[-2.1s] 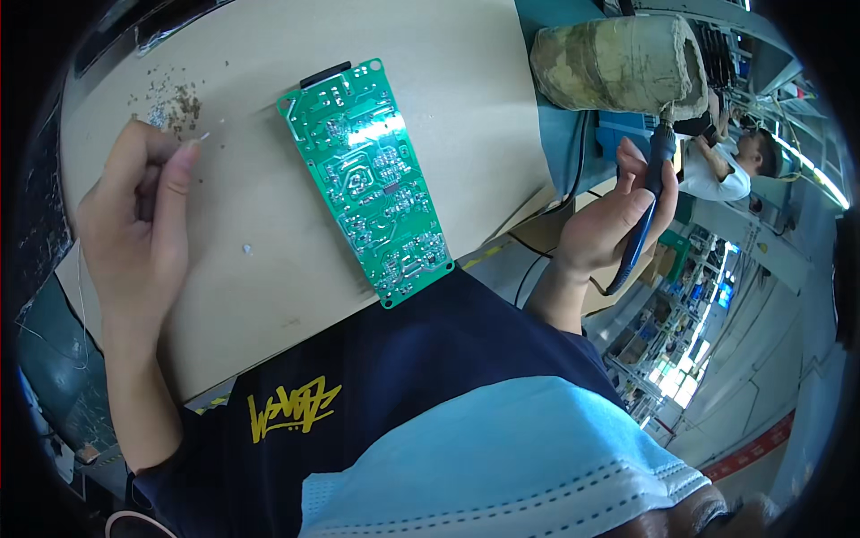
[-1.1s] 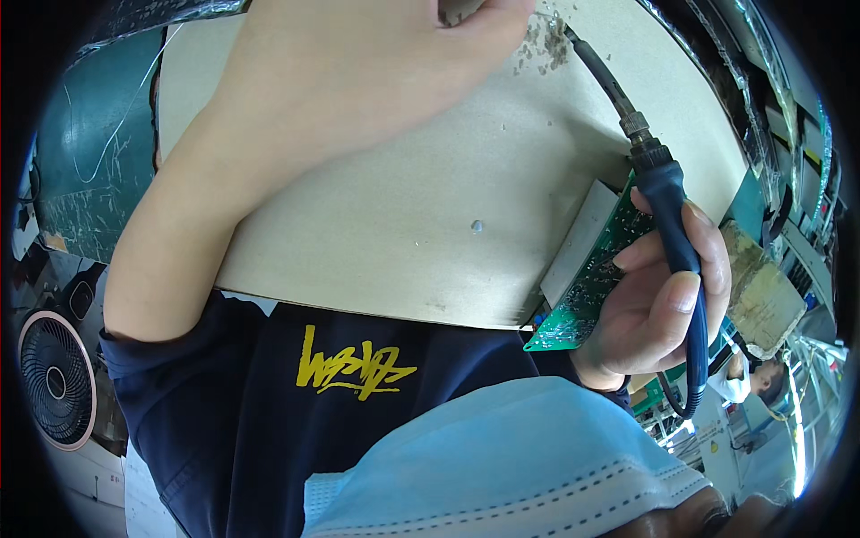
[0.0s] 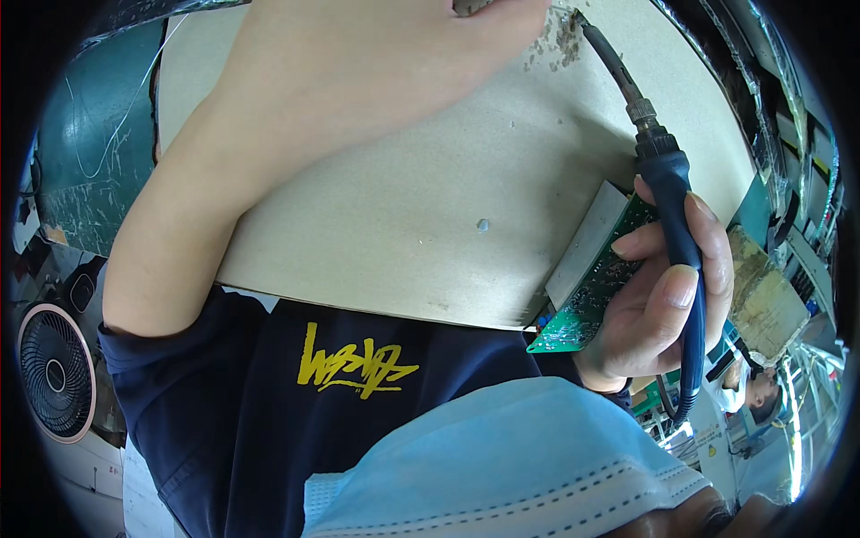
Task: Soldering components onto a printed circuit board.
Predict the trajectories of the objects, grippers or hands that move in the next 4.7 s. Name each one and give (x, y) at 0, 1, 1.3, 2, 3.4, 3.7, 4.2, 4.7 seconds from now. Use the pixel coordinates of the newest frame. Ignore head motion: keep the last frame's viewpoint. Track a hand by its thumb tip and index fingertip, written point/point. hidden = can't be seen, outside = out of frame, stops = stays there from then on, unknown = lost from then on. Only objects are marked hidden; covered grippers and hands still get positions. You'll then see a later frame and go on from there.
blue-handled soldering iron: (664, 172) (674, 173) (682, 166) (710, 173) (688, 308) stops
thin solder wire: (110, 141) (132, 125) (150, 99) (251, 44) (535, 216) (549, 199) (541, 203) (529, 199)
green printed circuit board: (595, 280) (595, 280) (595, 280) (595, 280) (687, 256) (679, 254) (672, 247) (664, 242)
left hand: outside outside (554, 0)/(547, 3) (614, 9)/(606, 8) (661, 218)/(681, 217) (659, 208)/(680, 219) (660, 213)/(674, 226) (654, 209)/(672, 223)
right hand: (674, 282)/(688, 186) (689, 277)/(695, 185) (699, 260)/(700, 182) (730, 253)/(726, 185) (686, 365)/(701, 334) (681, 368)/(695, 339) stops

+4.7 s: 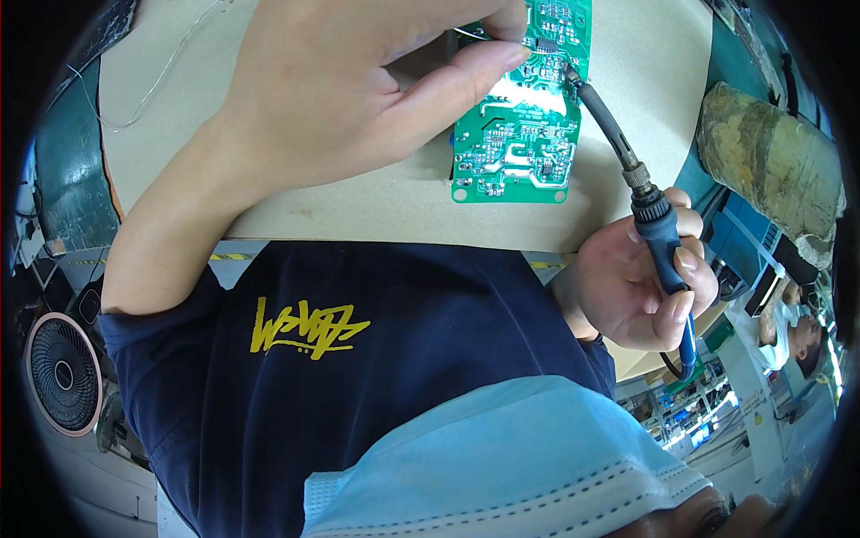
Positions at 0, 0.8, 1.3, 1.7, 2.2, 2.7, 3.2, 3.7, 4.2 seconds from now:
blue-handled soldering iron: (654, 218) (648, 221) (644, 222) (643, 225) (641, 226) (641, 226) (639, 227) (646, 232) (646, 232)
thin solder wire: (141, 108) (129, 113) (122, 121) (117, 129) stops
left hand: (488, 46)/(502, 39) (485, 58)/(491, 52) (489, 65)/(491, 64) (475, 62)/(480, 60) (471, 62)/(473, 61) (484, 61)/(485, 57) (469, 62)/(470, 64) stops
right hand: (673, 316)/(684, 253) (669, 325)/(675, 260) (665, 329)/(672, 265) (671, 333)/(670, 271) (669, 333)/(669, 273) (667, 331)/(668, 274) (666, 332)/(668, 273) (667, 339)/(670, 283) (665, 341)/(673, 288)

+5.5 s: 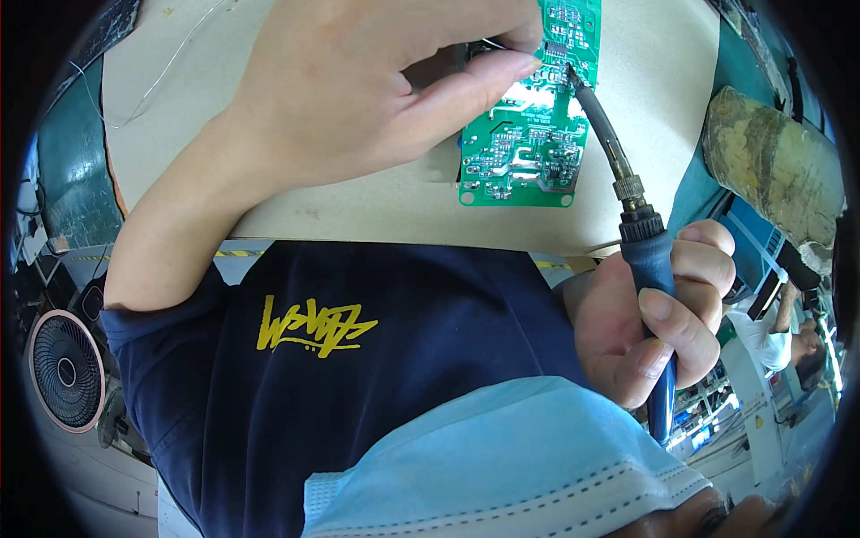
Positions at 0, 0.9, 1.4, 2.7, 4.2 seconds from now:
blue-handled soldering iron: (645, 242) (656, 244) (726, 227) (727, 182) (696, 126)
thin solder wire: (142, 104) (152, 96) (160, 90) hidden hidden
green printed circuit board: (537, 87) (541, 88) (552, 91) outside hidden
left hand: (508, 56)/(514, 49) (499, 53)/(516, 48) (503, 54)/(517, 47) (397, 78)/outside unknown
right hand: (651, 370)/(659, 297) (669, 353)/(668, 294) (714, 357)/(747, 289) (678, 211)/(735, 165) (688, 214)/(693, 145)

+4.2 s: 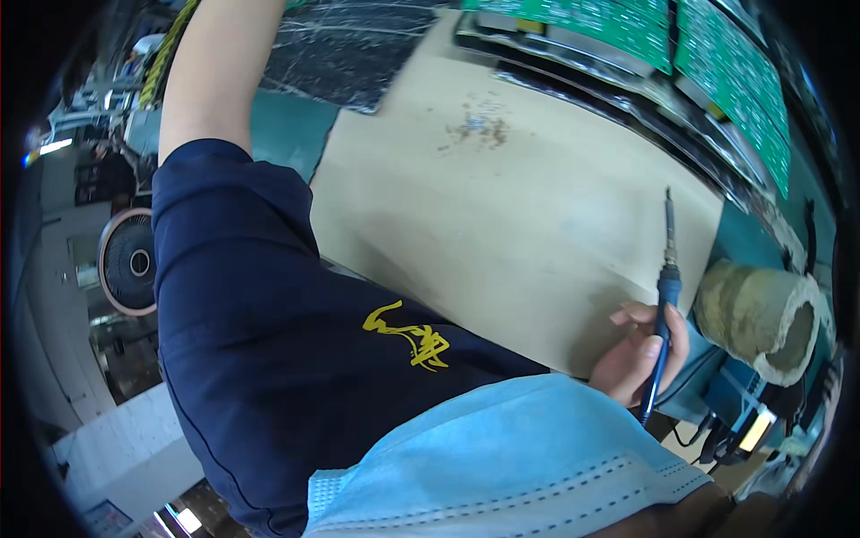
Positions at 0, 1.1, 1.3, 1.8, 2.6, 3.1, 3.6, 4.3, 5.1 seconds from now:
blue-handled soldering iron: (669, 289) (672, 283) (673, 281) (668, 285) (660, 285) (736, 416) (723, 391) (629, 224) (554, 175)
thin solder wire: hidden hidden hidden hidden hidden (283, 125) (322, 167) (301, 135) (324, 138)
green printed circuit board: hidden hidden hidden (304, 40) (273, 72) (519, 242) (557, 280) stops
left hand: outside (329, 5)/(306, 7) (325, 12)/(301, 19) (308, 7)/(301, 24) (259, 26)/(295, 30) (495, 213)/(514, 215) (529, 281)/(510, 266) (484, 92)/(486, 90) (478, 111)/(469, 106)
right hand: (654, 345)/(670, 303) (652, 324)/(678, 296) (653, 323)/(680, 296) (647, 319)/(673, 290) (643, 328)/(665, 293) (682, 448)/(726, 432) (678, 444)/(723, 412) (660, 268)/(656, 214) (562, 204)/(576, 180)

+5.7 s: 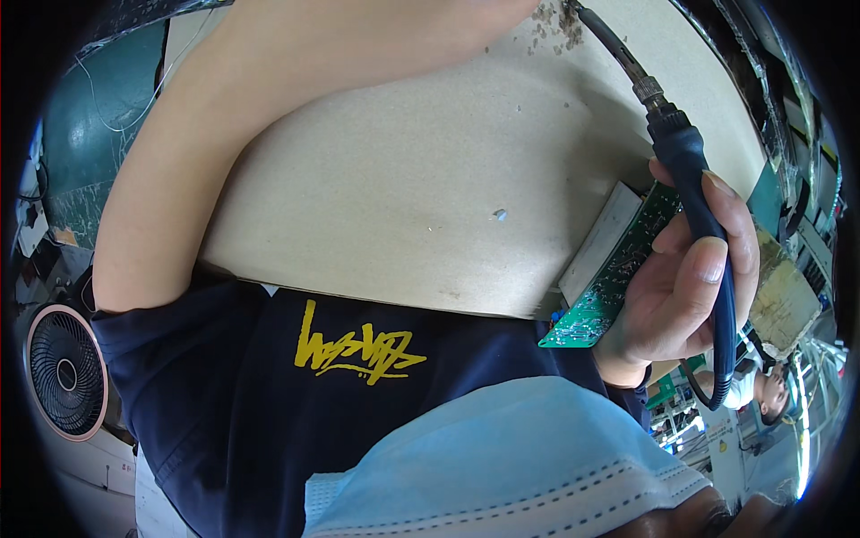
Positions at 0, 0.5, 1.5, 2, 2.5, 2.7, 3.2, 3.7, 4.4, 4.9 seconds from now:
blue-handled soldering iron: (679, 155) (683, 161) (701, 182) (673, 340) (647, 346) (647, 347) (637, 357) (626, 354) stops
thin solder wire: (132, 124) (132, 124) (131, 127) (604, 151) (425, 285) (427, 268) (425, 255) (422, 271) (435, 274) (434, 269)
green printed circuit board: (613, 273) (613, 273) (613, 273) (613, 273) (614, 285) (614, 285) (611, 284) (610, 287) stops
left hand: outside outside outside (596, 165)/(610, 159) (627, 242)/(634, 240) (627, 239)/(632, 235) (620, 253)/(626, 253) (609, 260)/(616, 263) (608, 271)/(618, 279) (606, 273)/(618, 277)
right hand: (713, 256)/(703, 169) (719, 268)/(704, 177) (729, 300)/(723, 204) (662, 406)/(674, 374) (637, 405)/(647, 373) (637, 405)/(646, 375) (630, 415)/(639, 390) (622, 418)/(626, 387) stops

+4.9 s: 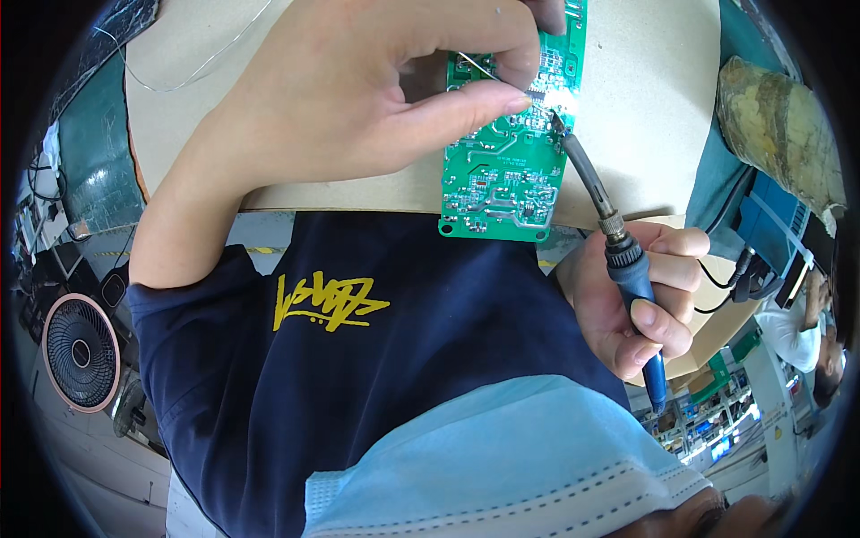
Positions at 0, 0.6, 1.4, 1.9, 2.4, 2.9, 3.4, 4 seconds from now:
blue-handled soldering iron: (625, 260) (627, 261) (626, 261) (627, 261) (636, 261) (633, 264) (616, 275) (653, 287)
left hand: (501, 96)/(499, 79) (493, 93)/(494, 81) (493, 95)/(494, 83) (499, 98)/(497, 86) (498, 98)/(496, 81) (494, 97)/(490, 85) (492, 102)/(488, 86) (492, 78)/(481, 63)
right hand: (643, 367)/(639, 311) (643, 369)/(638, 312) (644, 368)/(638, 310) (648, 365)/(643, 312) (655, 364)/(648, 314) (650, 367)/(646, 316) (623, 381)/(622, 330) (639, 406)/(654, 350)

